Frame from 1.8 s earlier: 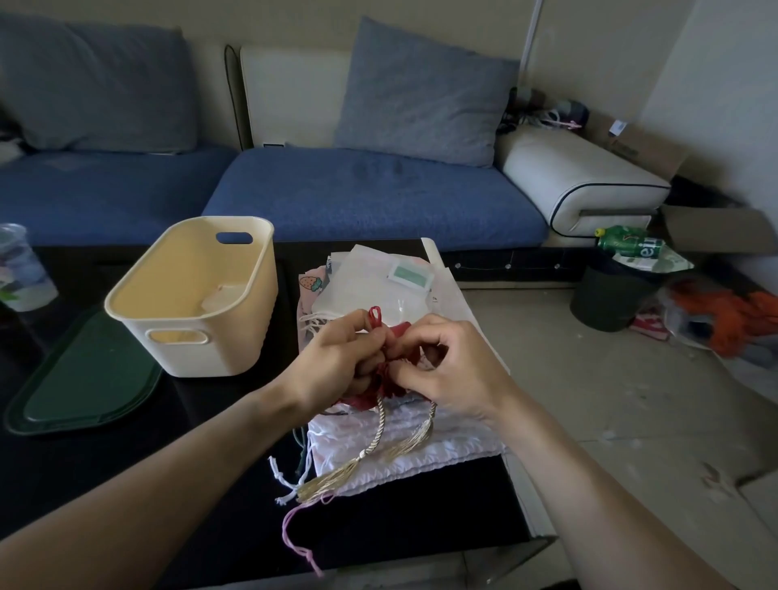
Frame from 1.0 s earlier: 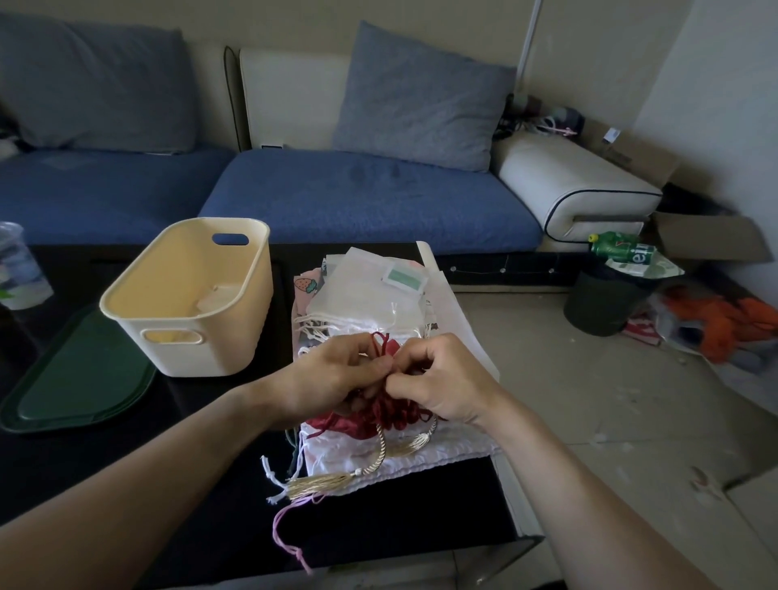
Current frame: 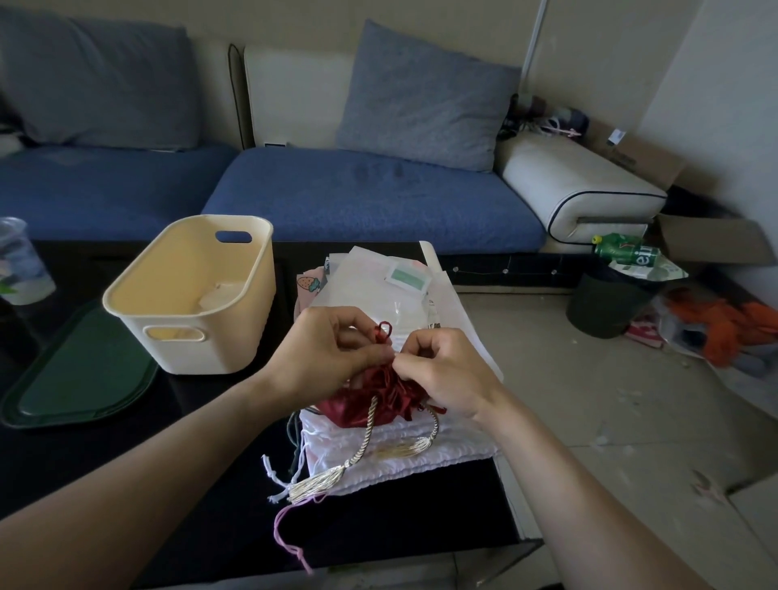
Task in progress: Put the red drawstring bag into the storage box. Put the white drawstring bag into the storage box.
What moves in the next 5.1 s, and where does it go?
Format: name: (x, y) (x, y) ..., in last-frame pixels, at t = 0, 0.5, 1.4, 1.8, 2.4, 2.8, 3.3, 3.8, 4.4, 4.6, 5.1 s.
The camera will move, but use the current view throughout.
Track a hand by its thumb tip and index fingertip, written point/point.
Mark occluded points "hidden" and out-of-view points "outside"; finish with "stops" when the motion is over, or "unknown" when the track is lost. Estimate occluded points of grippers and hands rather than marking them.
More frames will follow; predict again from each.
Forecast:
red drawstring bag: (371, 397) (362, 403) (370, 390) (360, 391) (349, 365) (325, 342) (169, 177) (181, 270) (214, 289) stops
left hand: (393, 351)/(378, 349) (383, 350)/(381, 368) (366, 345)/(356, 370) (350, 354)/(342, 370) (358, 321)/(357, 348) (318, 309)/(304, 294) (167, 305)/(139, 292) (179, 301)/(156, 315) (210, 293)/(212, 277) (286, 316)/(302, 299) (321, 346)/(329, 313)
right hand: (392, 366)/(406, 375) (378, 368)/(384, 355) (375, 439)/(407, 449) (334, 458)/(360, 467) (382, 312)/(386, 316) (351, 309)/(357, 294) (202, 152)/(209, 152) (223, 236)/(218, 236) (299, 244)/(302, 241) (373, 284)/(375, 290) (369, 332)/(378, 326)

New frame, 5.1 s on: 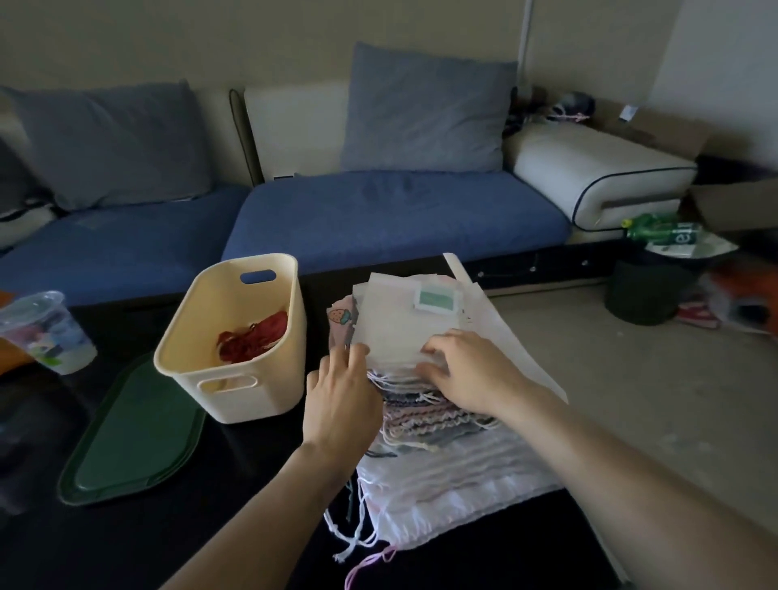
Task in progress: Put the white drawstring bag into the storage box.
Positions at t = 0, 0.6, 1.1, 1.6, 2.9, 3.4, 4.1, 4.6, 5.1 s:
white drawstring bag with green item: (407, 319) (399, 344) (402, 344) (401, 338) (414, 372) (406, 380) (404, 387) (411, 400) (410, 402)
left hand: (364, 383)/(367, 347) (346, 363)/(351, 371) (324, 393)/(325, 426) (293, 366)/(310, 383) (371, 378)/(356, 403) (342, 390)/(318, 415) (385, 418)/(385, 344) (425, 471)/(424, 463) (422, 465)/(407, 459)
right hand: (412, 363)/(420, 353) (442, 380)/(452, 377) (455, 360)/(472, 387) (504, 331)/(532, 347) (456, 380)/(486, 407) (459, 400)/(483, 418) (420, 430)/(456, 448) (435, 384)/(470, 407) (432, 428)/(463, 432)

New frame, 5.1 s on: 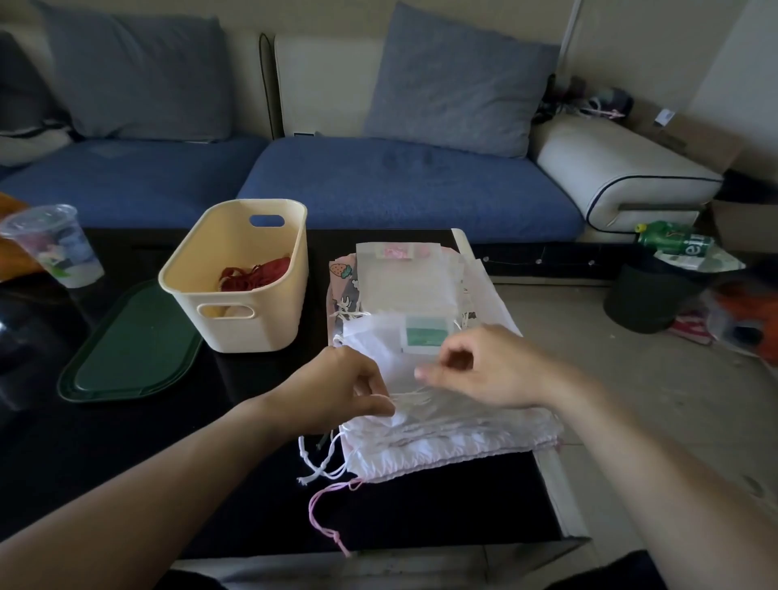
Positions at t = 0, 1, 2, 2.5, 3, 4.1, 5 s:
white drawstring bag with green item: (396, 353) (392, 362) (367, 413) (334, 432) (332, 427) (346, 376) (335, 405)
left hand: (398, 408)/(385, 402) (376, 364)/(374, 373) (381, 336)/(359, 321) (365, 315)/(354, 340) (409, 345)/(383, 358) (370, 305)/(373, 317) (361, 326)/(355, 334)
right hand: (412, 373)/(441, 383) (390, 371)/(422, 392) (373, 380)/(375, 380) (370, 386)/(369, 385) (404, 350)/(375, 358) (379, 331)/(386, 284) (364, 331)/(368, 334)

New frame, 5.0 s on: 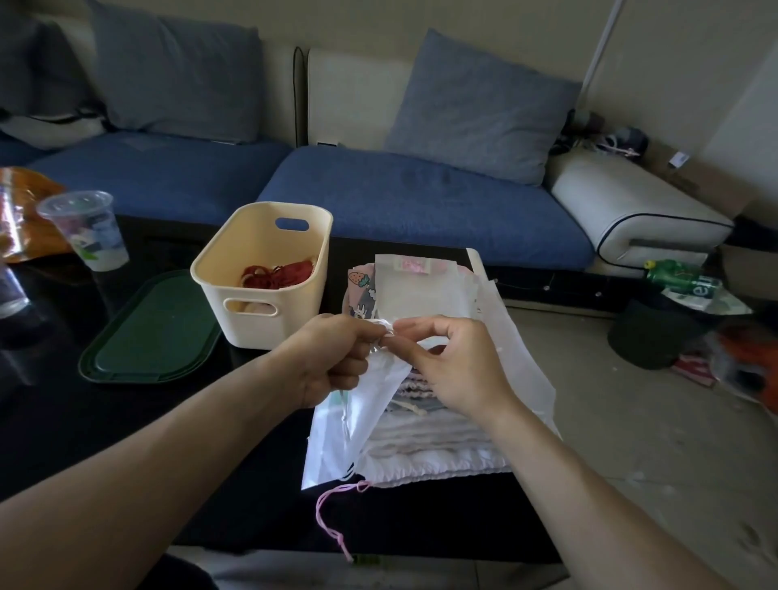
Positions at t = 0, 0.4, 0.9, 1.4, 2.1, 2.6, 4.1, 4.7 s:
white drawstring bag with green item: (353, 408) (339, 398) (388, 355) (391, 331) (399, 336) (387, 325) (401, 336) (398, 354)
left hand: (381, 333)/(377, 340) (393, 314)/(376, 331) (399, 343)/(406, 332) (410, 366)/(412, 354) (399, 348)/(390, 356) (414, 343)/(409, 369) (393, 340)/(411, 333) (437, 412)/(440, 431)
right hand: (386, 338)/(390, 341) (445, 302)/(458, 332) (419, 317)/(403, 343) (429, 334)/(418, 359) (447, 336)/(431, 348) (431, 343)/(420, 367) (429, 360)/(436, 345) (446, 388)/(458, 396)

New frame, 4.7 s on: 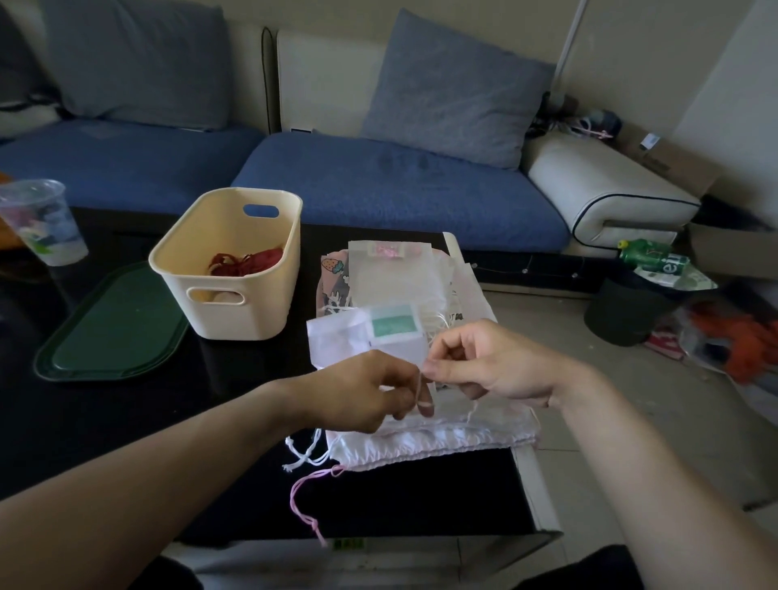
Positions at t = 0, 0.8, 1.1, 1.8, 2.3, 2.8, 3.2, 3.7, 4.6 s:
white drawstring bag with green item: (368, 337) (360, 325) (357, 321) (368, 318) (402, 308) (396, 343) (392, 339) (378, 324) (374, 333)
left hand: (409, 393)/(413, 412) (402, 356)/(400, 376) (401, 343)/(402, 362) (392, 326)/(395, 350) (410, 327)/(402, 328) (398, 322)/(392, 326) (393, 328)/(391, 340) (380, 318)/(384, 339) (362, 320)/(359, 338)
right hand: (416, 369)/(429, 376) (404, 367)/(412, 367) (411, 347)/(416, 362) (397, 342)/(411, 344) (396, 336)/(409, 339) (399, 331)/(411, 340) (404, 334)/(401, 336) (396, 356)/(405, 363) (390, 403)/(419, 414)

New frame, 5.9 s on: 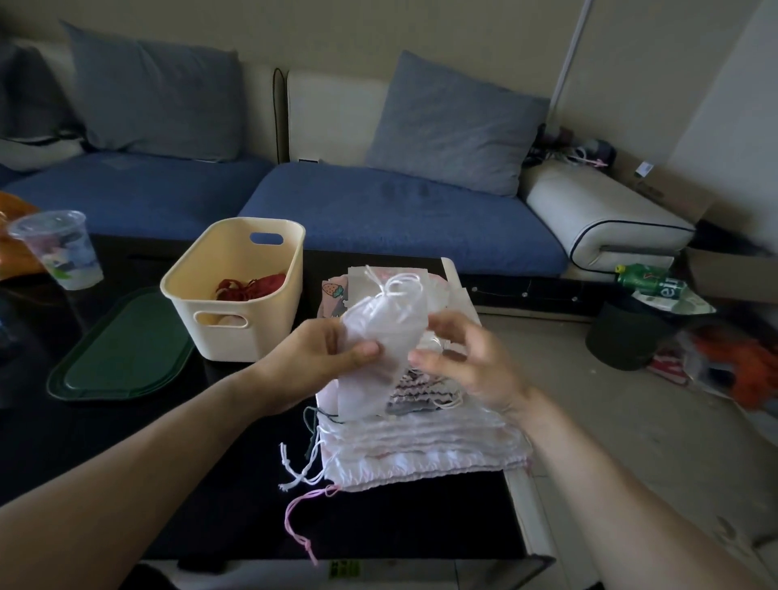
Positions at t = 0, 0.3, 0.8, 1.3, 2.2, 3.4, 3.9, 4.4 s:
white drawstring bag with green item: (382, 341) (361, 349) (386, 354) (250, 220) hidden hidden (240, 292) (240, 292)
white drawstring bag with pink item: (365, 282) (365, 282) (365, 282) (365, 282) (365, 282) (365, 282) (365, 282) (391, 324)
left hand: (373, 349)/(377, 354) (335, 292)/(304, 276) (395, 388)/(384, 305) (238, 202)/(254, 233) (250, 302)/(229, 286) (266, 287)/(247, 285) (374, 347)/(381, 321) (358, 315)/(366, 316)
right hand: (405, 357)/(412, 331) (415, 347)/(431, 327) (405, 347)/(402, 337) (431, 334)/(424, 314) (411, 354)/(395, 332) (388, 364)/(375, 361) (422, 345)/(414, 341) (410, 337)/(410, 326)

